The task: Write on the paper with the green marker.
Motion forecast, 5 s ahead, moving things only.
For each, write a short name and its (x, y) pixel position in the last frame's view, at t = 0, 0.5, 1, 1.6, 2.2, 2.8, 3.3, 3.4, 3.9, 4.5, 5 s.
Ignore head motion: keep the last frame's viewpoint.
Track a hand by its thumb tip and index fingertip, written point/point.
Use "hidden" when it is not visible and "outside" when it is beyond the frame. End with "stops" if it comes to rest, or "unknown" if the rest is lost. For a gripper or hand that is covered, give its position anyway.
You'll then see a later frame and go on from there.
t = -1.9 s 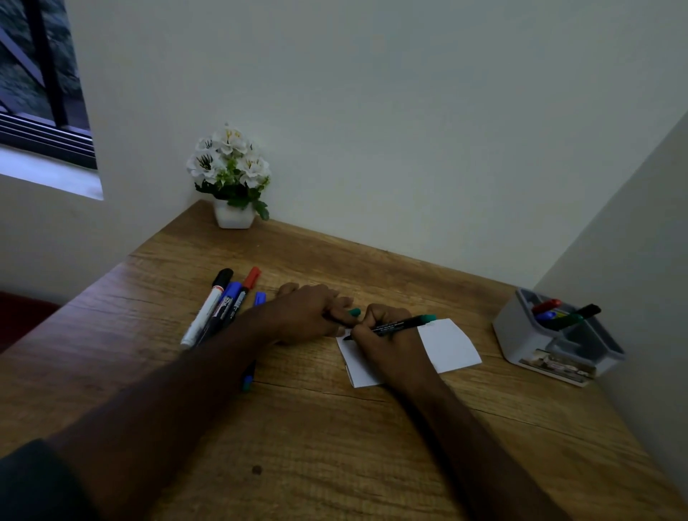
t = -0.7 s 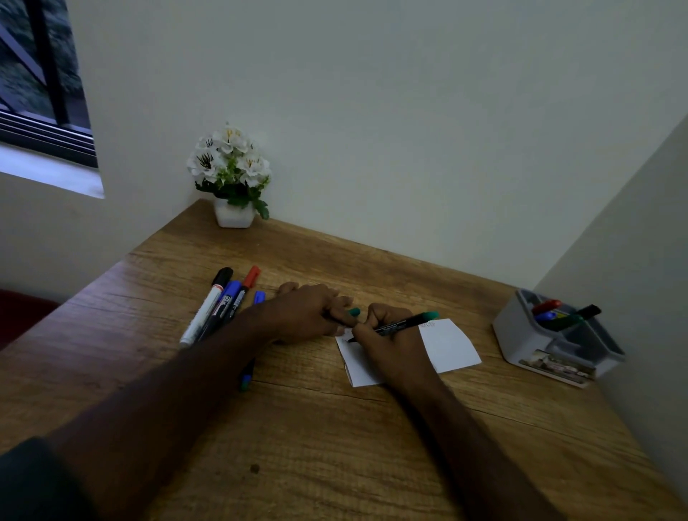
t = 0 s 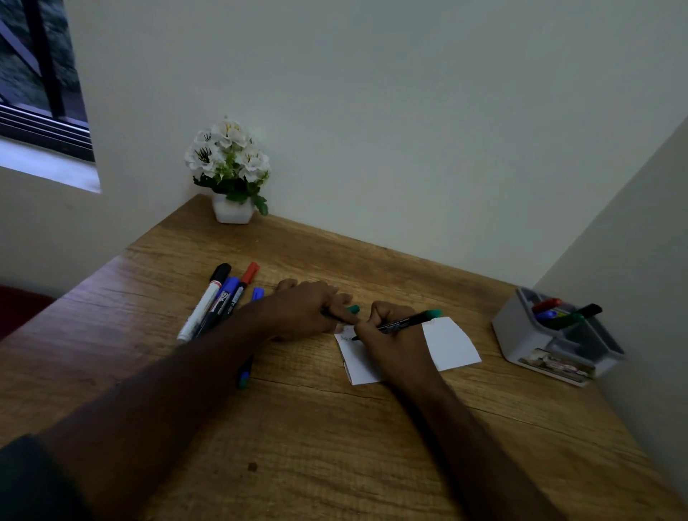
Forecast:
green marker: (399, 324) (399, 323) (403, 323) (403, 321) (405, 319) (425, 314) (427, 314) (435, 311) (444, 313) (424, 306) (435, 300)
green marker cap: (354, 309) (354, 310) (353, 310) (354, 310) (353, 309) (343, 312) (350, 308) (355, 295) (368, 293) (379, 302) (388, 304)
left hand: (346, 325)/(361, 317) (345, 326)/(359, 317) (345, 325)/(361, 317) (344, 325)/(362, 317) (345, 324)/(362, 315) (346, 323)/(362, 300) (346, 300)/(348, 296) (346, 293)/(349, 288) (359, 292)/(369, 285) (367, 302)/(379, 296) (383, 305)/(388, 299)
right hand: (357, 322)/(368, 335) (357, 317)/(370, 332) (361, 318)/(370, 332) (362, 317)/(372, 332) (366, 314)/(375, 329) (385, 312)/(391, 322) (401, 299)/(392, 312) (415, 298)/(402, 303) (418, 297)/(412, 305) (398, 293)/(399, 308) (395, 299)/(398, 301)

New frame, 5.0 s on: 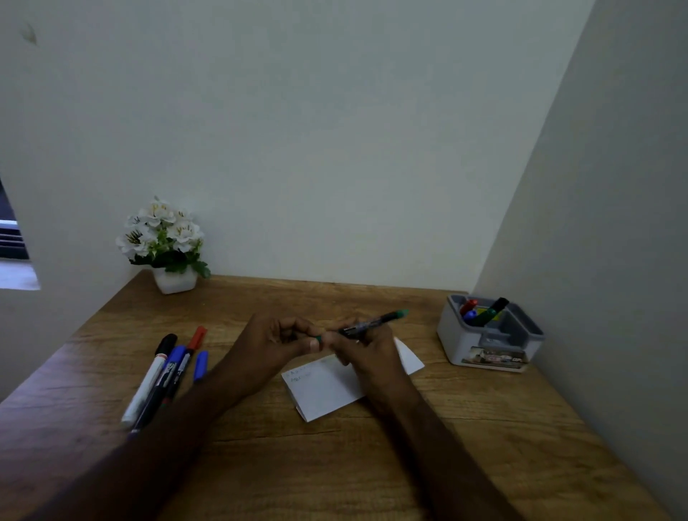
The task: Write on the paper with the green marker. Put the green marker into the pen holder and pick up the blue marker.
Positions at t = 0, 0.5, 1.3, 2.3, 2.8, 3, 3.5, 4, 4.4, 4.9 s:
green marker: (363, 327) (432, 275) (552, 319) (538, 331) stops
green marker cap: (321, 341) (476, 301) (564, 309) (553, 325) stops
thin blue marker: (199, 378) (199, 378) (199, 378) (199, 378) (222, 365) (271, 322) (332, 338) (374, 319) (373, 346) (365, 354)
blue marker cap: (201, 364) (201, 364) (201, 364) (201, 364) (214, 339) (253, 304) (312, 334) (302, 344) (299, 354) (299, 354)
left hand: (316, 343)/(320, 336) (396, 325)/(388, 331) (489, 316)/(480, 317) (229, 340)/(211, 345) (193, 328)/(180, 346) (223, 315)/(225, 316) (312, 335)/(324, 329) (299, 342)/(299, 341) (317, 394)/(318, 342) (315, 392)/(315, 338)
right hand: (323, 335)/(328, 336) (446, 284)/(449, 288) (539, 314)/(546, 315) (238, 364)/(245, 364) (212, 363)/(219, 358) (267, 324)/(262, 329) (321, 343)/(326, 340) (367, 327)/(343, 299) (345, 334)/(346, 336) (330, 358)/(332, 363)

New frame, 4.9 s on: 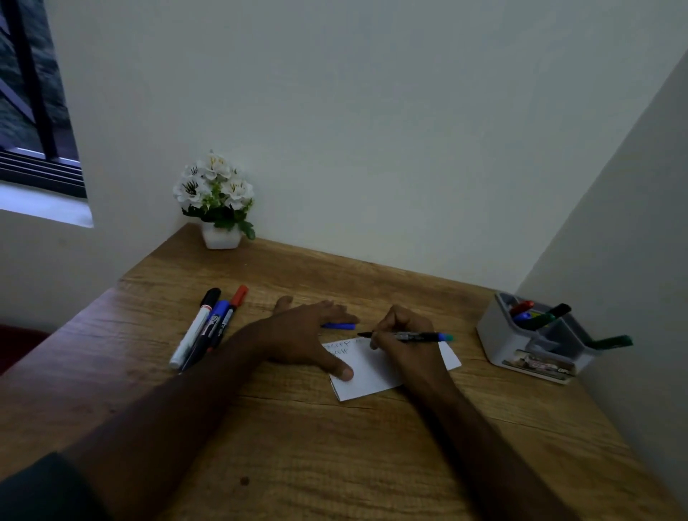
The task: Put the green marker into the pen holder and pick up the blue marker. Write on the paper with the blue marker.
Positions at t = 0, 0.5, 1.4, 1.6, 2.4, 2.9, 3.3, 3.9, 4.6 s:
thin blue marker: (409, 336) (408, 334) (404, 334) (405, 333) (406, 333) (406, 332) (409, 330) (421, 328) (411, 328)
right hand: (371, 334)/(373, 340) (367, 335)/(374, 345) (362, 333)/(371, 344) (364, 331)/(373, 342) (366, 332)/(377, 342) (368, 332)/(378, 342) (370, 331)/(380, 341) (385, 324)/(381, 329) (378, 332)/(384, 343)

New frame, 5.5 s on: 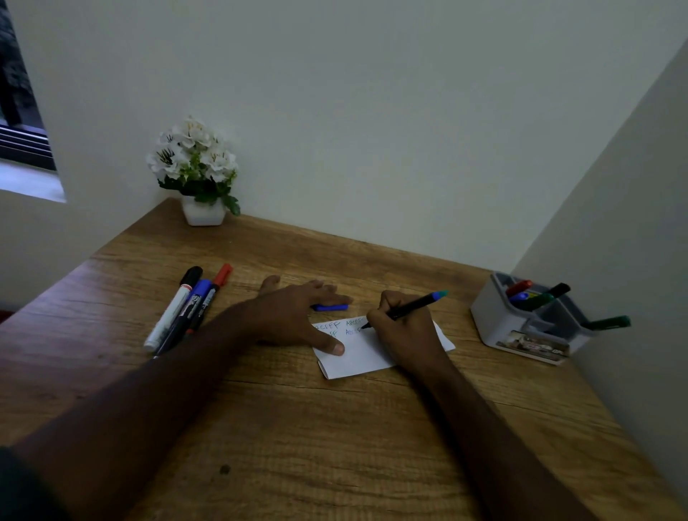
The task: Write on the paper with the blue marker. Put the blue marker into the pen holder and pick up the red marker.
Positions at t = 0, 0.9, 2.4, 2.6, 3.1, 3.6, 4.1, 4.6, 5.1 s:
thin blue marker: (405, 309) (406, 309) (407, 309) (406, 306) (417, 284) (468, 235) (663, 301) (610, 318) (595, 324)
blue marker cap: (332, 307) (332, 307) (358, 301) (360, 304) (381, 292) (488, 257) outside (626, 312) (616, 318)
left hand: (346, 344)/(350, 294) (344, 345)/(348, 294) (356, 300)/(365, 298) (356, 302)/(364, 300) (370, 294)/(370, 292) (434, 292)/(418, 284) (526, 289)/(512, 286) (506, 292)/(491, 289) (371, 278)/(357, 282)
right hand: (370, 312)/(378, 323) (370, 312)/(379, 325) (374, 301)/(379, 309) (373, 302)/(378, 311) (380, 297)/(377, 295) (486, 259)/(473, 242) outside/(685, 288) (598, 306)/(606, 307) (428, 273)/(429, 274)

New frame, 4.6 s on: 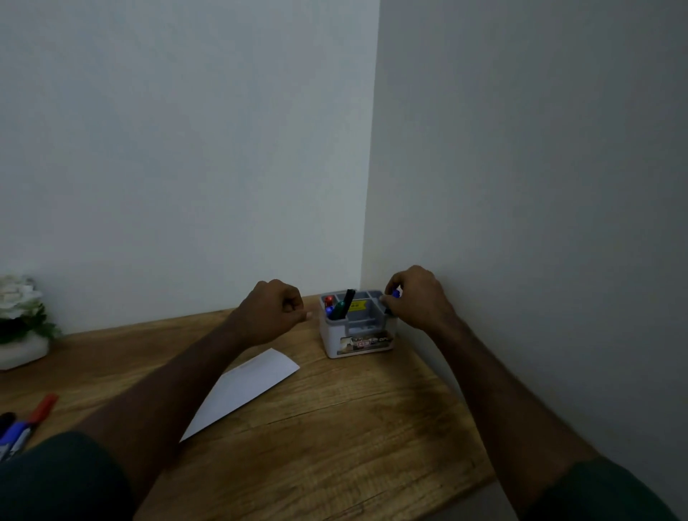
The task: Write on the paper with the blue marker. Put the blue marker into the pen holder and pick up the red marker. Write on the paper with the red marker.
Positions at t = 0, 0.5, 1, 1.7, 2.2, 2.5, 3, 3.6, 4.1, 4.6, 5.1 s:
red marker: (24, 437) (24, 437) (8, 449) (62, 422) (154, 368) (201, 356) (239, 330) (248, 366) (256, 354) (257, 353) (257, 347)
red marker cap: (43, 409) (43, 409) (41, 402) (67, 397) (129, 371) (183, 358) (191, 371) (192, 374) stops
left hand: (310, 313)/(299, 315) (186, 349)/(170, 359) outside outside (105, 382)/(116, 365) (166, 358)/(175, 357) (181, 364)/(184, 370) (199, 413)/(210, 372) (199, 417)/(213, 379) stops
right hand: (381, 296)/(390, 293) (227, 327)/(231, 326) outside (47, 437)/(61, 396) (137, 374)/(142, 369) (177, 363)/(188, 361) (235, 331)/(209, 328) (213, 363)/(209, 371) (226, 373)/(231, 380) (225, 373)/(235, 379) (227, 367)/(239, 374)

